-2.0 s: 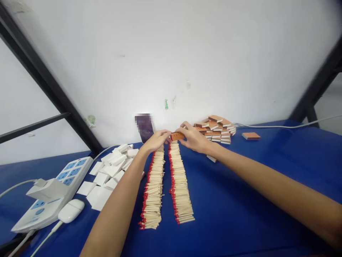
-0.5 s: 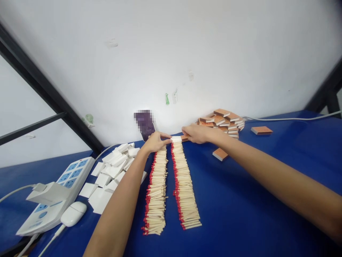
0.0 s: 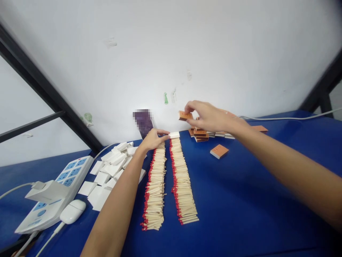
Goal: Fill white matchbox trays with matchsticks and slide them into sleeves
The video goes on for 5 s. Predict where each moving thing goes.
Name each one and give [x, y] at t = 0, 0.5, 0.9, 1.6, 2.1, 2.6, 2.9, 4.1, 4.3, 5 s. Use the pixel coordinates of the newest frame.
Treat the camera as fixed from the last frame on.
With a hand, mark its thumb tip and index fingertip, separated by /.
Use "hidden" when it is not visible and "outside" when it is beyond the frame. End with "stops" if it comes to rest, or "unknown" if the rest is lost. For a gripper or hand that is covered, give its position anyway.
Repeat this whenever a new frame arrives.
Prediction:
orange matchbox sleeve: [185, 116] [238, 142] stops
white matchbox tray: [174, 135] [149, 140] [110, 224] hidden hidden [114, 235] stops
orange matchbox sleeve: [219, 151] [219, 151] [219, 151] [219, 151] [219, 151] [215, 152] [212, 152] [165, 144] [158, 144] [159, 148]
left hand: [171, 136]/[169, 135] [144, 142]/[145, 135] [98, 242]/[105, 221] unknown
right hand: [189, 120]/[186, 117] [239, 146]/[233, 141] [211, 154]/[201, 147] [170, 138]/[169, 134] [170, 140]/[169, 135] [199, 144]/[191, 143] [218, 154]/[207, 146] [171, 147]/[162, 140] [165, 145]/[157, 138] [160, 150]/[159, 147]

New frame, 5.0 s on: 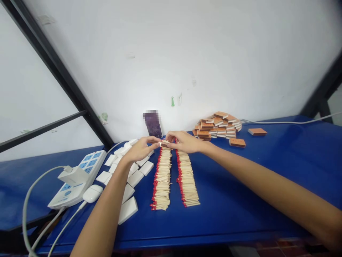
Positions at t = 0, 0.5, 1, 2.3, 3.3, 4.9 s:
orange matchbox sleeve: [166, 143] [167, 146] [170, 148] [173, 148] [239, 131] [234, 138]
left hand: [162, 143]/[163, 144] [162, 150]/[163, 147] [162, 152]/[163, 149] [159, 153]/[161, 149] [158, 148]/[160, 144] [155, 148]/[152, 152]
right hand: [167, 145]/[166, 143] [169, 149]/[167, 148] [170, 151]/[171, 149] [176, 150]/[174, 149] [241, 132]/[238, 129] [258, 131]/[256, 126]

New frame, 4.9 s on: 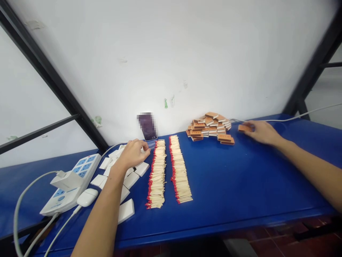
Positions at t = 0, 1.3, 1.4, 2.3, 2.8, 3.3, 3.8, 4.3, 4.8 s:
orange matchbox sleeve: [245, 128] [161, 134] [161, 136] [163, 143] [166, 142] [169, 139] [169, 134] [201, 144] [214, 147]
white matchbox tray: hidden [156, 135] [155, 137] [156, 144] [158, 144] [158, 144] [159, 143] [135, 162] [130, 198]
left hand: [150, 149]/[147, 153] [157, 133]/[156, 139] [157, 135]/[156, 140] [157, 146]/[158, 143] [156, 147]/[157, 144] [155, 147]/[157, 144] [155, 145]/[157, 142] [131, 168]/[137, 160] [128, 207]/[129, 194]
right hand: [246, 129]/[244, 125] [166, 136]/[158, 134] [164, 141]/[158, 135] [165, 146]/[163, 143] [167, 146]/[166, 143] [171, 142]/[169, 140] [171, 137]/[170, 134] [201, 147]/[194, 141] [215, 151]/[209, 150]

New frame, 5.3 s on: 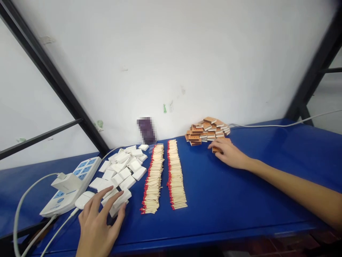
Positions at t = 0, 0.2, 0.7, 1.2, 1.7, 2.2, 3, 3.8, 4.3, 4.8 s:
white matchbox tray: [122, 198] [121, 198] [117, 199] [114, 200] [187, 229] [184, 228] stops
left hand: [120, 203]/[123, 193] [132, 188]/[138, 177] [125, 191]/[125, 183] [113, 206]/[113, 196] [182, 223]/[184, 232] [172, 215]/[174, 213] [163, 231]/[161, 250] [166, 225]/[169, 230] [168, 228]/[171, 227] [179, 235]/[177, 219]
right hand: [215, 151]/[208, 149] [215, 151]/[208, 150] [215, 151]/[208, 150] [209, 158]/[202, 159] [192, 164]/[189, 167] [193, 165]/[189, 168] [189, 210]/[187, 208] [190, 211]/[192, 210] [190, 210]/[186, 208] [190, 210]/[186, 209]

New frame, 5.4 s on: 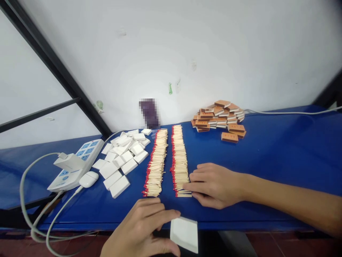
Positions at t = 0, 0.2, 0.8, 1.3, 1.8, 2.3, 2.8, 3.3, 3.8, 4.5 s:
white matchbox tray: [184, 234] [184, 239] [183, 230] [185, 220] [185, 220] [183, 219] stops
left hand: [184, 256]/[179, 214] outside/[179, 219] [174, 235]/[179, 214] [176, 229]/[178, 210] [177, 230]/[178, 212] [178, 231]/[179, 194] [173, 227]/[176, 207] [172, 221]/[175, 206] stops
right hand: [193, 194]/[187, 191] [194, 195]/[190, 194] [193, 195]/[191, 195] [193, 194]/[189, 192] [193, 195]/[188, 194] [192, 196]/[186, 192] [195, 199]/[187, 199] [193, 198]/[188, 199] [195, 200]/[187, 200] [196, 203]/[186, 201]

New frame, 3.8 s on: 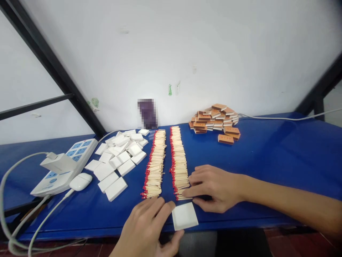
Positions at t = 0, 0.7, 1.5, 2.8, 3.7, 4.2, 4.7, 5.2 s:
white matchbox tray: [185, 216] [186, 218] [187, 219] [188, 218] [183, 213] [187, 219] [188, 221] [188, 222]
left hand: [174, 224]/[177, 207] [175, 226]/[176, 208] [181, 227]/[177, 209] [180, 227]/[179, 208] [174, 222]/[174, 205] [181, 229]/[177, 208] [183, 229]/[177, 209] [183, 231]/[178, 210]
right hand: [196, 201]/[188, 201] [197, 203]/[187, 202] [199, 203]/[189, 202] [196, 202]/[184, 195] [195, 202]/[183, 195] [194, 201]/[185, 195] [194, 203]/[186, 199] [194, 200]/[189, 199]

